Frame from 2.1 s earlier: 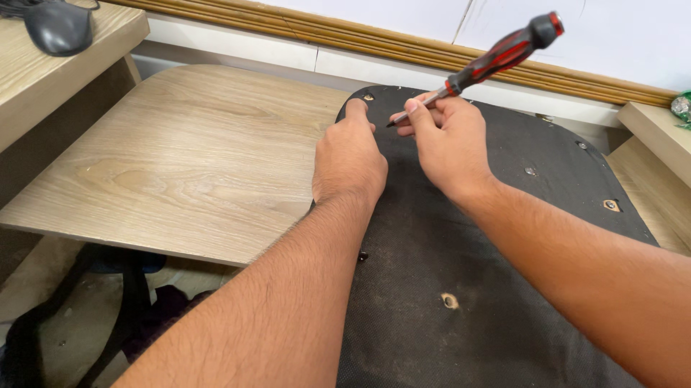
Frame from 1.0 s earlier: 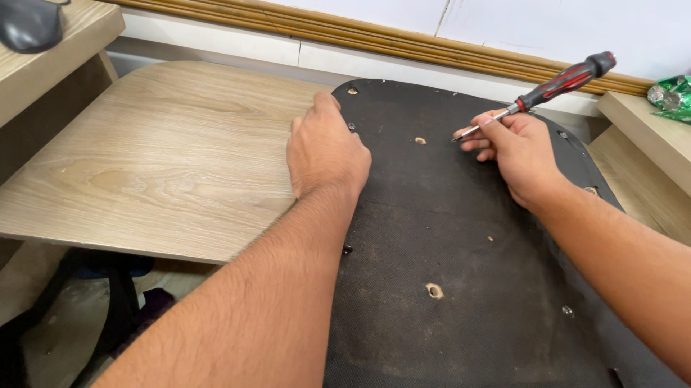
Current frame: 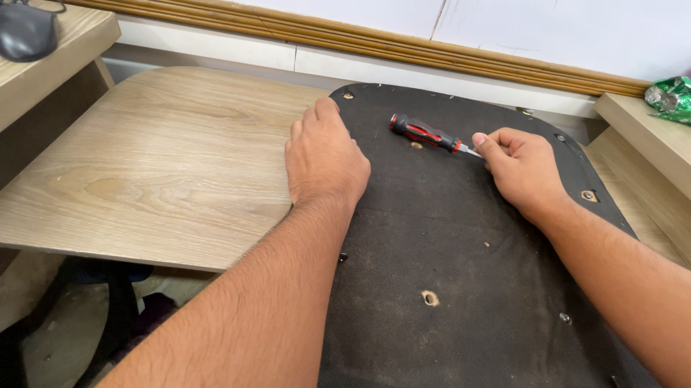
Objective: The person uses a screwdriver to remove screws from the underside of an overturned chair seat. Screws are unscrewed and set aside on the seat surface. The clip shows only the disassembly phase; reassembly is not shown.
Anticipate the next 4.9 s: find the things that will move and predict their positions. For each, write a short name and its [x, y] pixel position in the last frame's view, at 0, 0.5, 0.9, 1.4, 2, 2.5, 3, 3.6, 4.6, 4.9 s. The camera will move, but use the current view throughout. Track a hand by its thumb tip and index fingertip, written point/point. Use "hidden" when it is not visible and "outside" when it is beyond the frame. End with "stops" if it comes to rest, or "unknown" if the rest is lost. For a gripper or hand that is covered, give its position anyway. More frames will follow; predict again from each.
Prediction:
red and black screwdriver: [441, 140] [434, 157] [432, 166] [432, 166] [434, 166] [436, 166] [433, 166] [437, 167] stops
right hand: [478, 139]/[480, 159] [476, 141]/[475, 158] [474, 140]/[475, 157] [475, 139]/[475, 157] [477, 139]/[477, 156] [479, 140]/[478, 157] [473, 137]/[477, 156] [478, 139]/[480, 159] [475, 141]/[480, 158] [470, 184]/[470, 168]

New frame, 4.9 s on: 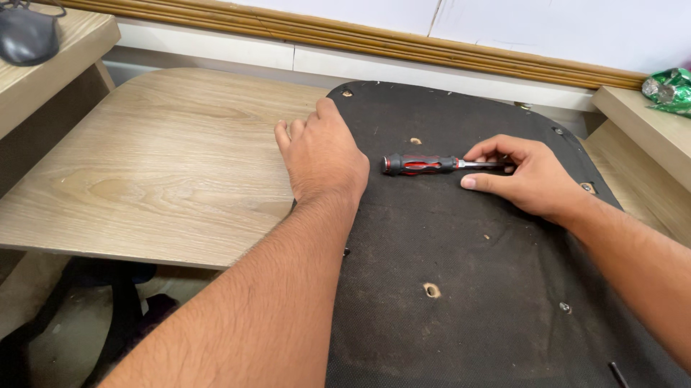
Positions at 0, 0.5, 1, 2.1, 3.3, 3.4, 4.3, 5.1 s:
red and black screwdriver: [441, 165] [532, 85] [590, 102] [577, 94] [574, 91] [577, 91] [587, 96] [579, 92]
left hand: [338, 149]/[328, 122] [345, 143]/[328, 121] [362, 141]/[327, 121] [356, 136]/[328, 117] [345, 143]/[314, 89] [345, 140]/[312, 87] [351, 135]/[328, 108] [369, 141]/[337, 112]
right hand: [468, 180]/[469, 164] [547, 112]/[534, 128] [544, 121]/[540, 126] [527, 132]/[529, 135] [522, 134]/[524, 135] [526, 133]/[529, 126] [527, 131]/[534, 129] [525, 127]/[527, 124]

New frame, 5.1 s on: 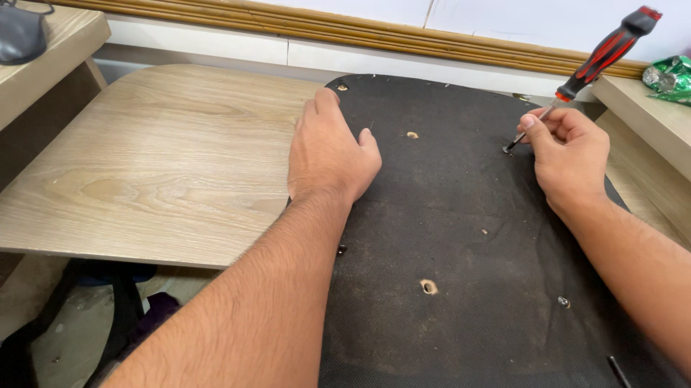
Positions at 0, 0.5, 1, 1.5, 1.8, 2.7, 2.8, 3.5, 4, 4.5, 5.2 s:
red and black screwdriver: [580, 81] [583, 82] [589, 84] [577, 83] [582, 79] [588, 79] [588, 79] [597, 83] [597, 82] [595, 80] [602, 83]
left hand: [366, 135]/[334, 106] [370, 133]/[331, 95] [374, 132]/[332, 98] [378, 138]/[335, 100] [379, 135]/[336, 101] [382, 139]/[338, 100] [382, 139]/[339, 99] [341, 140]/[338, 110] [339, 134]/[336, 104] [338, 135]/[341, 109] [345, 127]/[335, 108]
right hand: [526, 118]/[528, 116] [528, 121]/[531, 117] [530, 120]/[533, 115] [526, 122]/[533, 116] [536, 117]/[540, 112] [536, 117]/[545, 108] [537, 117]/[544, 108] [548, 115]/[558, 101] [551, 117]/[563, 101] [547, 113]/[561, 92] [549, 116]/[569, 94]

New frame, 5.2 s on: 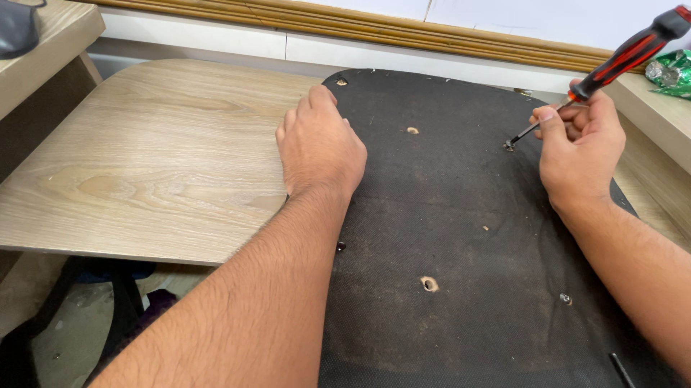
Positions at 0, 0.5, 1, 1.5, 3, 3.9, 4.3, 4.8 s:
red and black screwdriver: [600, 78] [596, 75] [603, 78] [589, 72] [587, 72] [583, 68] [592, 74] [590, 72]
right hand: [548, 111]/[568, 89] [548, 109]/[571, 89] [545, 114]/[569, 89] [544, 114]/[568, 92] [530, 115]/[537, 101] [534, 113]/[544, 105] [533, 115]/[536, 108] [533, 114]/[538, 114]

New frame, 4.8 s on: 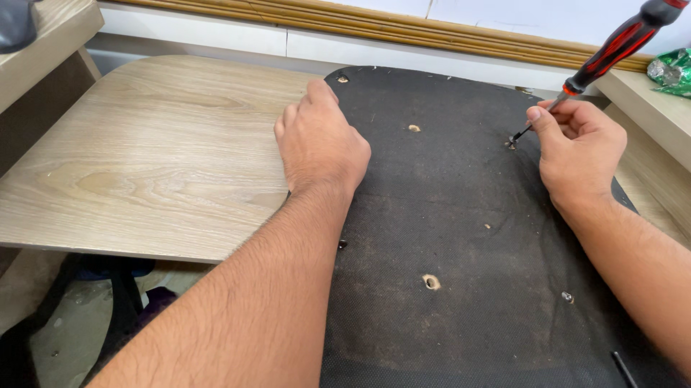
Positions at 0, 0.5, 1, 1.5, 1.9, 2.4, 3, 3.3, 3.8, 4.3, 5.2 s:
red and black screwdriver: [593, 69] [586, 67] [589, 66] [602, 73] [606, 78] [609, 78] stops
right hand: [535, 112]/[539, 112] [533, 112]/[552, 103] [538, 110]/[546, 100] [540, 106]/[535, 114] stops

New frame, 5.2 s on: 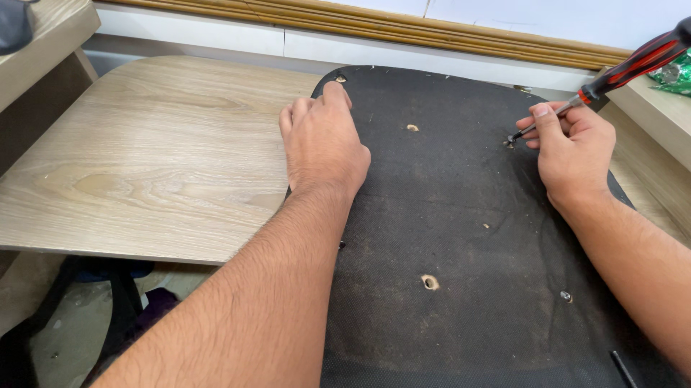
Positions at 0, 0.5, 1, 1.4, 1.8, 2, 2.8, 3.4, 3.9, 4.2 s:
red and black screwdriver: [608, 82] [608, 84] [610, 86] [626, 103] [609, 91] [577, 83] [616, 87] [615, 89] [602, 77] [603, 77]
left hand: [340, 139]/[342, 106] [340, 140]/[341, 108] [338, 137]/[333, 110] [337, 140]/[334, 111] [360, 132]/[340, 105] [374, 141]/[356, 110] [475, 181]/[447, 148] [474, 181]/[445, 149] unknown
right hand: [540, 107]/[533, 112] [539, 107]/[533, 112] [543, 108]/[534, 113] [570, 103]/[559, 108] [571, 107]/[558, 116] [562, 108]/[547, 121] [590, 106]/[582, 108] [546, 111]/[544, 106] [536, 111]/[539, 107] [542, 112]/[549, 98]

